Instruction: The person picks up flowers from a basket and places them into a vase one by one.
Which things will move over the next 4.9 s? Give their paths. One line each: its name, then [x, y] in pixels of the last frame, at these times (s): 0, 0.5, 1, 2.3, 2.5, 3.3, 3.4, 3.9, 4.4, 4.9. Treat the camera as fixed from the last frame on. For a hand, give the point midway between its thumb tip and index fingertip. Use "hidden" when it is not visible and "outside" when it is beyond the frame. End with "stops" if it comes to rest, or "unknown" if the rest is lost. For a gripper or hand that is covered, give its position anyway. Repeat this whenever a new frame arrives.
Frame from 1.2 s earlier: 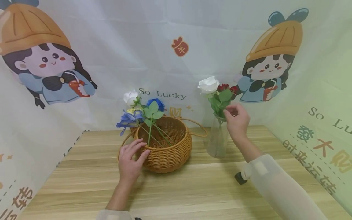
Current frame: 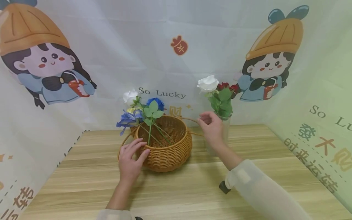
blue rose: [156, 105] [156, 105] [156, 105] [156, 105] [156, 105] [156, 104] [156, 104] [158, 101] [151, 100] [155, 95]
right hand: [193, 117] [178, 115] [165, 115] [150, 126] [149, 128] [147, 129] [147, 129] [150, 125] stops

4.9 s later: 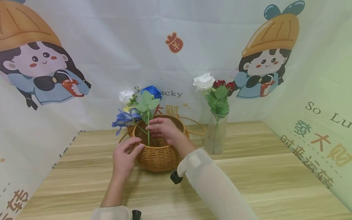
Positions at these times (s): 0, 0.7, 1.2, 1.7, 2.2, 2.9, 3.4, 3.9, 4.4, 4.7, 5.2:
blue rose: [151, 94] [158, 87] [173, 76] [193, 66] [218, 52] [250, 46] [277, 46] [284, 50] [272, 69] [269, 82] [265, 83]
right hand: [146, 124] [149, 120] [158, 114] [172, 107] [187, 94] [208, 87] [225, 83] [231, 85] [227, 96] [225, 101] [225, 104]

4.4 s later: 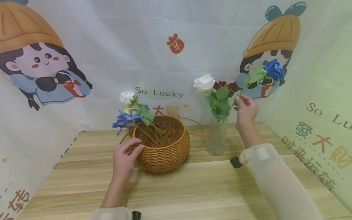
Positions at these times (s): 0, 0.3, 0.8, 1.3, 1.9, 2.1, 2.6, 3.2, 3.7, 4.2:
blue rose: [273, 70] [271, 83] [266, 84] [264, 83] [265, 83] [264, 82] [263, 84] [266, 84] [257, 82] [255, 83]
right hand: [228, 97] [226, 102] [226, 105] [226, 105] [225, 103] [226, 102] [224, 105] [227, 104] [223, 106] [221, 110]

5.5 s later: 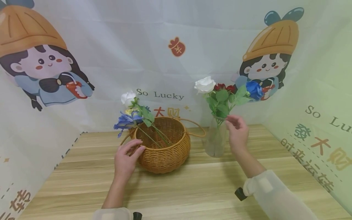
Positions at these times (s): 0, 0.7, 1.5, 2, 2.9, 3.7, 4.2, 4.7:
right hand: [219, 118] [198, 120] [174, 121] [163, 116] [158, 121] [157, 125] [155, 128] [155, 128]

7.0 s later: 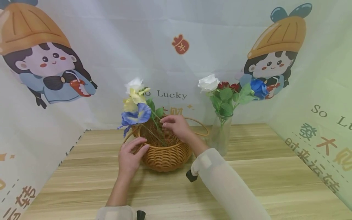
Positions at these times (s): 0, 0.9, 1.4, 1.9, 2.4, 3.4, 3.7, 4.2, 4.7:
yellow iris flower: [135, 101] [152, 83] [160, 72] [173, 57] [207, 47] [256, 36] [272, 40] [275, 52] [273, 69]
right hand: [159, 122] [164, 116] [169, 109] [177, 101] [197, 94] [227, 86] [234, 86] [236, 92] [231, 100]

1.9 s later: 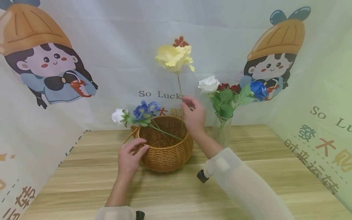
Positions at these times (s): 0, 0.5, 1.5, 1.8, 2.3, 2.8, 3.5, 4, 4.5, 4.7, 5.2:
yellow iris flower: [174, 59] [208, 49] [256, 38] [272, 42] [274, 54] [272, 71] [271, 86] [273, 91] [266, 91] stops
right hand: [177, 101] [197, 95] [227, 87] [234, 88] [236, 93] [231, 101] [229, 108] [230, 107] [227, 110] stops

